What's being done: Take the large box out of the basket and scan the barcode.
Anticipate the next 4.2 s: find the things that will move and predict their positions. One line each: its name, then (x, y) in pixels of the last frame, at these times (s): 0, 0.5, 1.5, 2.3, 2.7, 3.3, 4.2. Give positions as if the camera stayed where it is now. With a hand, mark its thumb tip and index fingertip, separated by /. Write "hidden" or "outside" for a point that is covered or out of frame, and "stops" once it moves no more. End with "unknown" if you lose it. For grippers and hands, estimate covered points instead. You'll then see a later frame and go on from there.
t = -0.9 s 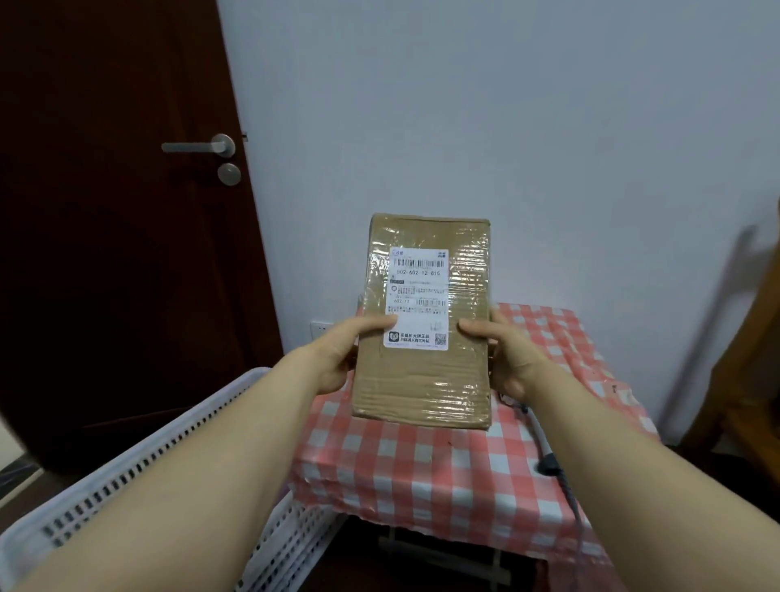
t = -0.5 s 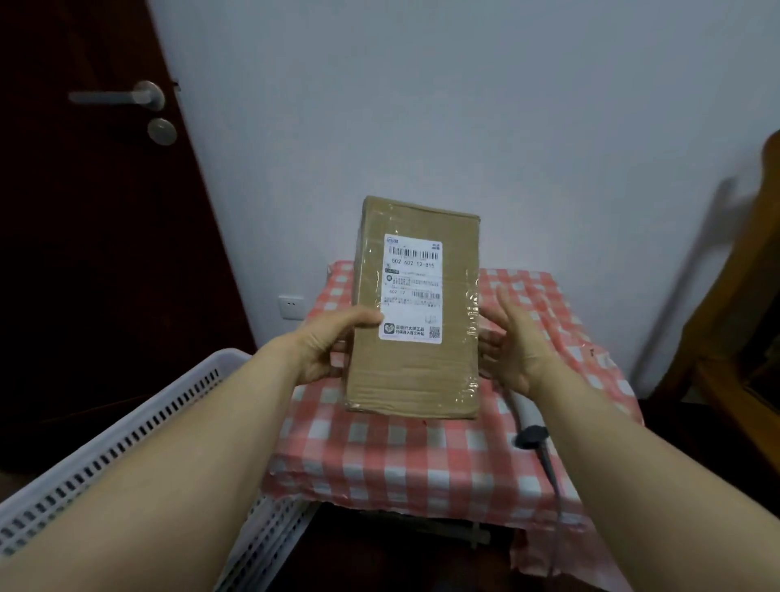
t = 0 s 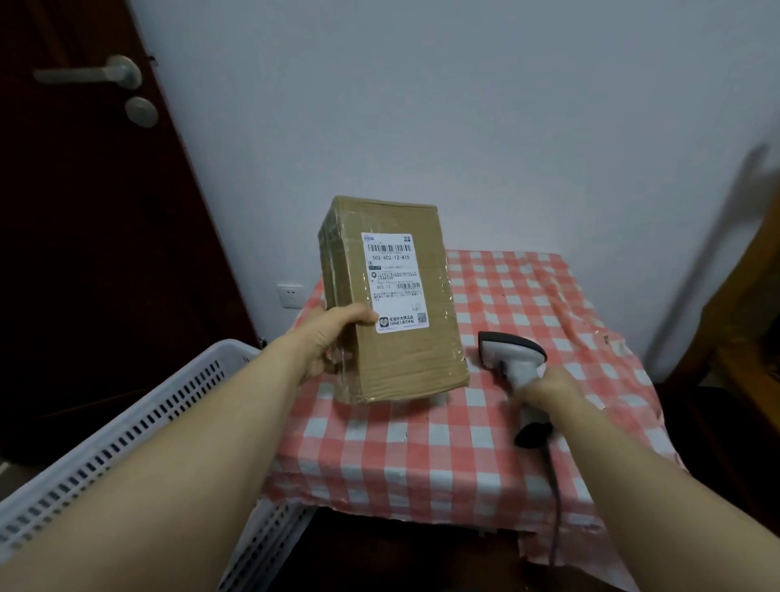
large taped cardboard box: (392, 300) (360, 298) (308, 275) (342, 268) (383, 281) (370, 290) (39, 466)
gray and black barcode scanner: (522, 378) (515, 310) (459, 292) (516, 344) (516, 370) (516, 376) hidden
left hand: (374, 320)/(370, 315) (351, 339)/(347, 323) (312, 314)/(265, 287) (337, 285)/(325, 301) (366, 283)/(362, 302) (350, 295)/(352, 318) outside
right hand: (511, 399)/(528, 390) (485, 326)/(494, 308) (404, 302)/(420, 296) (485, 344)/(504, 337) (499, 375)/(515, 368) (508, 343)/(518, 340) (64, 452)/(107, 451)

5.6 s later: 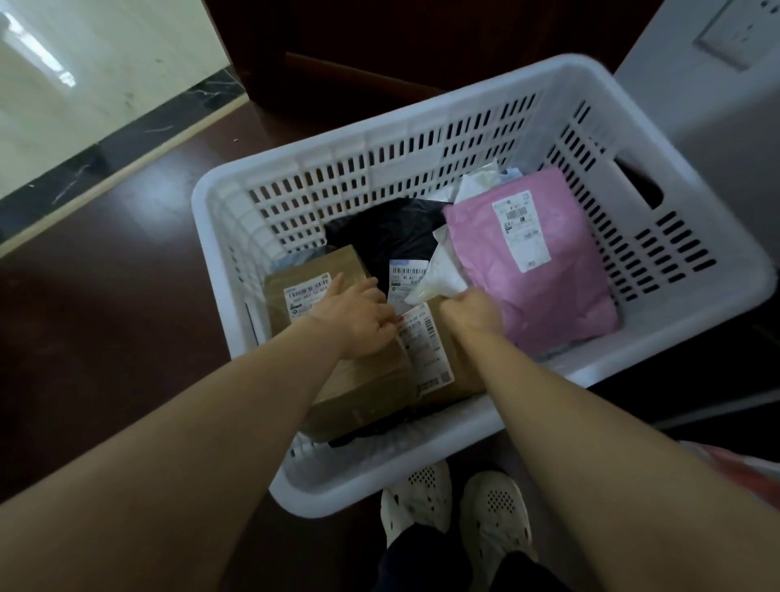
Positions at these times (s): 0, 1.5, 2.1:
left hand: (397, 319)/(400, 314) (421, 373)/(437, 339) (448, 301)/(448, 272)
right hand: (435, 306)/(442, 311) (462, 347)/(469, 324) (464, 265)/(470, 234)

